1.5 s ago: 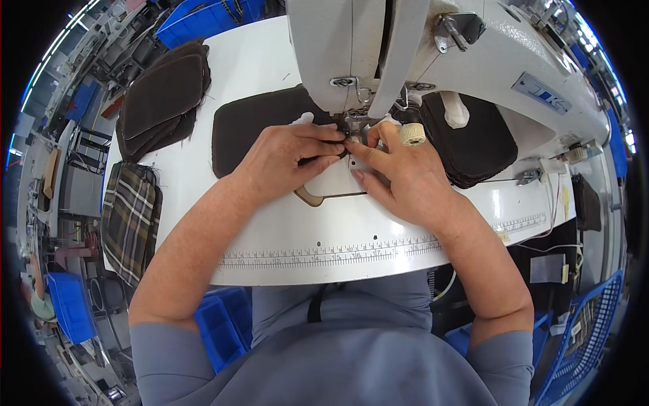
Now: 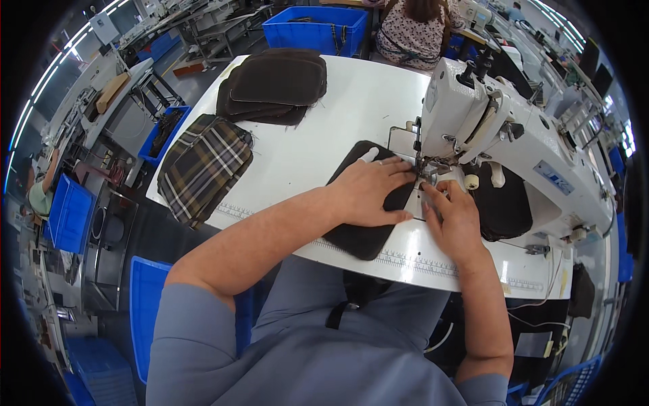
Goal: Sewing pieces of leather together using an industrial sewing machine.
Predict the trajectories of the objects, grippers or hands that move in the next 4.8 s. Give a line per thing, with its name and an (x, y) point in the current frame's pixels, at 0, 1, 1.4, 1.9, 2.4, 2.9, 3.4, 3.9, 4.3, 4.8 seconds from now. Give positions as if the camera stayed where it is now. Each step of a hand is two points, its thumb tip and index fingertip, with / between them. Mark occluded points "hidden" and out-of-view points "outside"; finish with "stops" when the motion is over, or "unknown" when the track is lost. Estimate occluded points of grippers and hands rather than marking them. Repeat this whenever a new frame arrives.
dark brown leather panel with stitched lining: (367, 201) (352, 231) (278, 76) (282, 76) (290, 75) (282, 83) (272, 85) stops
dark brown leather panel: (503, 200) (503, 200) (503, 200) (503, 200) (503, 200) (503, 200) (503, 200) (503, 201) (497, 217) (421, 258)
left hand: (404, 216)/(406, 175) (344, 273)/(380, 244) (262, 90)/(289, 73) (321, 119)/(324, 97) (260, 63)/(262, 57) (296, 115)/(313, 96) (461, 234)/(470, 227) (481, 221)/(485, 216) (456, 243)/(454, 244) (295, 216)/(292, 206)
right hand: (428, 208)/(427, 186) (430, 206)/(427, 187) (428, 206)/(426, 189) (429, 208)/(425, 190) (428, 210)/(426, 193) (429, 208)/(428, 193) (410, 277)/(406, 263) (438, 280)/(438, 274) (502, 245)/(478, 237) (464, 218)/(462, 248)

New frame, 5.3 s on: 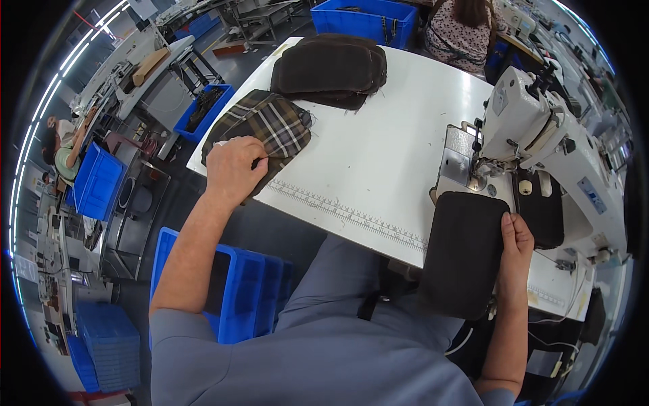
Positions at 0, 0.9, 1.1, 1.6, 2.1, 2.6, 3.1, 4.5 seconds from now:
dark brown leather panel: (464, 254) (480, 284) (473, 287) (418, 250) (416, 259) (441, 261) (448, 263) (418, 223)
plaid fabric piece: (261, 137) (434, 213) (433, 215) (433, 215) (438, 204) (471, 222) (470, 226) (454, 244)
plaid fabric piece: hidden (375, 184) (366, 199) (279, 145) (259, 141) stops
left hand: (265, 161)/(258, 157) (446, 217)/(456, 192) (382, 155)/(367, 130) (278, 125)/(275, 109) (434, 202)/(436, 174) (447, 212)/(442, 213) (449, 224)/(445, 218) (449, 183)/(447, 181)
right hand: (504, 216)/(497, 227) (516, 252)/(508, 268) (520, 226)/(508, 246) (451, 206)/(453, 218) (435, 235)/(437, 240) (460, 229)/(466, 230) (454, 236)/(461, 240) (462, 213)/(460, 201)

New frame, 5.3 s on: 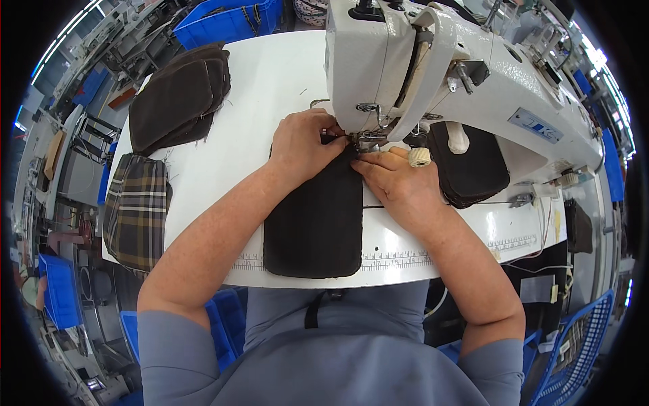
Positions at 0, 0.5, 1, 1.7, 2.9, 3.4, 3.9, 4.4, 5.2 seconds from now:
dark brown leather panel: (314, 208) (315, 208) (315, 204) (314, 196) (315, 199) (317, 198) (314, 197) (313, 192) (312, 138)
left hand: (341, 140)/(335, 133) (342, 140)/(337, 135) (339, 139)/(333, 130) (334, 266)/(345, 256) (326, 268)/(332, 263) (331, 260)/(337, 252) (320, 263)/(331, 249) (325, 271)/(348, 260) (311, 189)/(345, 186)
right hand: (370, 177)/(359, 165) (368, 176)/(356, 165) (369, 175)/(358, 164) (362, 284)/(355, 263) (367, 278)/(370, 265) (362, 255)/(361, 249) (370, 267)/(363, 256) (367, 267)/(367, 257) (371, 198)/(367, 189)

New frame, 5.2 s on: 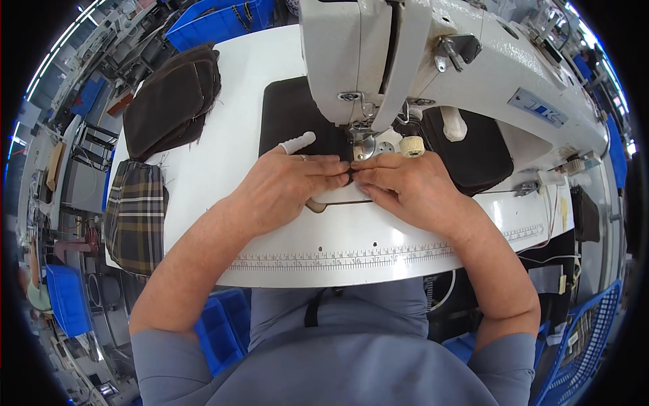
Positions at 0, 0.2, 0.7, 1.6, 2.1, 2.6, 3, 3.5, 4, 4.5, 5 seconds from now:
dark brown leather panel: (304, 132) (304, 119) (279, 147) (284, 176) (284, 175) (285, 176) (286, 176) (285, 176) (288, 166) (282, 134) (293, 187)
left hand: (307, 184)/(341, 179) (308, 165)/(339, 159) (328, 175)/(336, 147) (330, 220)/(349, 185) (332, 218)/(340, 210) (336, 222)/(339, 215) (333, 225)/(333, 221) (330, 217)/(336, 210) (305, 202)/(340, 199) (315, 162)/(340, 157) (329, 174)/(333, 154)
right hand: (368, 191)/(364, 182) (364, 178)/(359, 163) (368, 175)/(362, 155) (363, 230)/(360, 212) (360, 235)/(358, 221) (362, 220)/(362, 206) (359, 222)/(365, 212) (360, 216)/(361, 211) (362, 211)/(364, 204) (363, 186)/(359, 159) (366, 185)/(361, 152)

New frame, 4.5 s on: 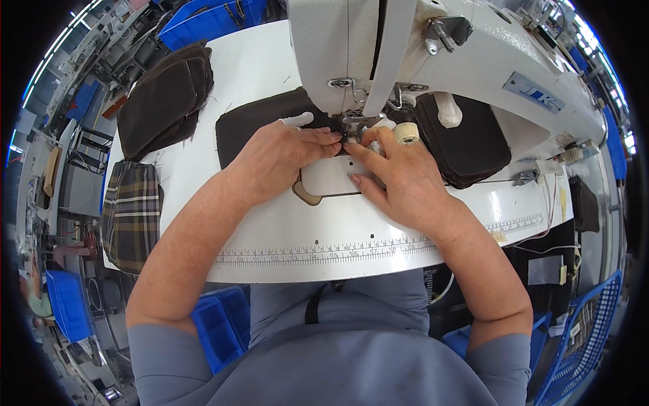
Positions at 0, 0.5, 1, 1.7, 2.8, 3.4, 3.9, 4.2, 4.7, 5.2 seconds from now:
dark brown leather panel: (276, 128) (288, 181) (301, 195) (308, 196) (305, 186) (304, 184) (304, 180) (302, 153) (299, 117) (280, 130)
left hand: (310, 156)/(335, 149) (324, 167)/(328, 147) (329, 160)/(332, 130) (329, 173)/(331, 141) (332, 253)/(344, 242) (333, 257)/(335, 244) (331, 241)/(354, 198) (311, 216)/(342, 204) (300, 163)/(332, 159) (324, 156)/(342, 137)
right hand: (359, 178)/(355, 151) (362, 177)/(356, 144) (360, 189)/(357, 171) (370, 242)/(368, 221) (369, 269)/(360, 251) (364, 247)/(361, 239) (364, 241)/(370, 237) (364, 210)/(365, 202) (361, 173)/(359, 161) (360, 168)/(356, 145)

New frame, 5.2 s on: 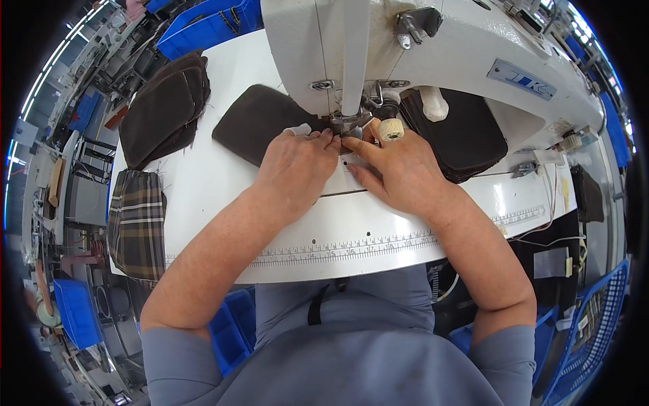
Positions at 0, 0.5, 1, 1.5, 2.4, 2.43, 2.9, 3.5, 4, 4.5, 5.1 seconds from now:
dark brown leather panel: (276, 134) (271, 155) (276, 172) (276, 170) (278, 164) (279, 164) (279, 161) (278, 159) (271, 133) (270, 159) (287, 190)
left hand: (321, 157)/(337, 138) (326, 198)/(327, 140) (333, 205)/(320, 144) (323, 178)/(327, 149) (323, 174)/(339, 151) (324, 176)/(340, 155) (323, 198)/(342, 180) (324, 197)/(337, 187) (319, 164)/(331, 151) (327, 162)/(333, 144) (326, 181)/(331, 147)
right hand: (356, 167)/(351, 144) (355, 170)/(350, 154) (358, 183)/(352, 171) (349, 209)/(343, 178) (354, 208)/(356, 185) (355, 210)/(356, 187) (356, 220)/(355, 198) (363, 197)/(358, 190) (355, 184)/(348, 153) (356, 182)/(352, 145) (357, 180)/(350, 144)

